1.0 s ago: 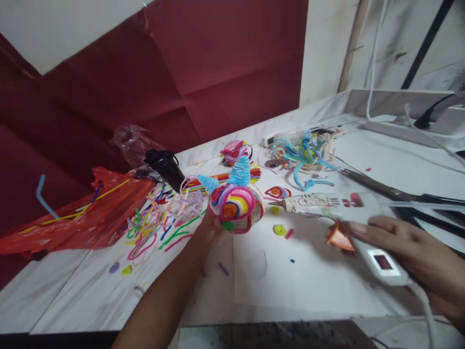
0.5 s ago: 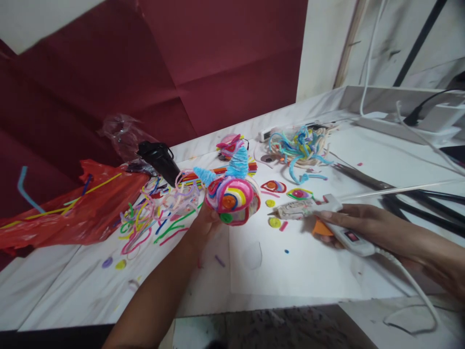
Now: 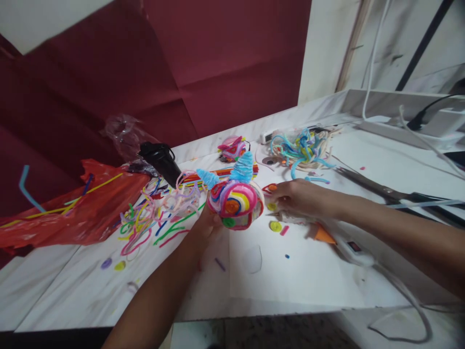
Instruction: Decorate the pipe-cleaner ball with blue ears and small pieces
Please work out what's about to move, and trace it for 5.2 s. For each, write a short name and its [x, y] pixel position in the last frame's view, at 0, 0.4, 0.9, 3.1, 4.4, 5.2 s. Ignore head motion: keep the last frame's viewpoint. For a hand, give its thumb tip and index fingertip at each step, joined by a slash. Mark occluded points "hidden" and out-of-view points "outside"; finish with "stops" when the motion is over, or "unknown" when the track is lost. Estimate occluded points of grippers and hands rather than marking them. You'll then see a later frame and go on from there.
small yellow pipe-cleaner coil: [271, 206] [268, 203] [270, 185] [261, 185] [254, 178] [261, 174]
left hand: [220, 217]/[224, 188] [219, 216]/[225, 182] [218, 217]/[227, 189] [230, 219]/[236, 187] [229, 212]/[228, 180] [237, 215]/[221, 172]
right hand: [286, 201]/[274, 208] [273, 205]/[272, 203] [267, 192]/[270, 186] [262, 187]/[260, 196] [267, 178]/[265, 180] [270, 219]/[272, 177]

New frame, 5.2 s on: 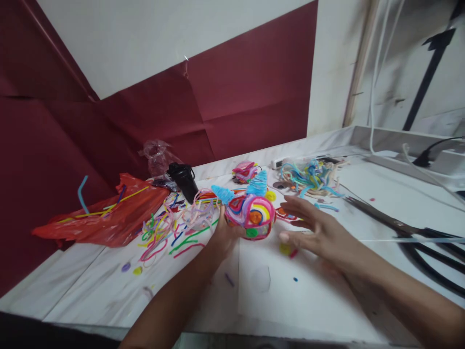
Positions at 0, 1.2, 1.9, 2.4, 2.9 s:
multicolored pipe-cleaner ball with blue ears: [250, 215] [373, 217] outside hidden hidden
white hot glue gun with orange trigger: [341, 258] [341, 258] [345, 255] [331, 248] [348, 259]
small yellow pipe-cleaner coil: [270, 196] [442, 197] outside hidden hidden
left hand: [250, 227]/[237, 192] [350, 244]/[297, 177] [390, 290]/[356, 254] [414, 313]/[358, 274] [335, 251]/[342, 252]
right hand: [277, 233]/[281, 199] [374, 249]/[375, 199] outside unknown

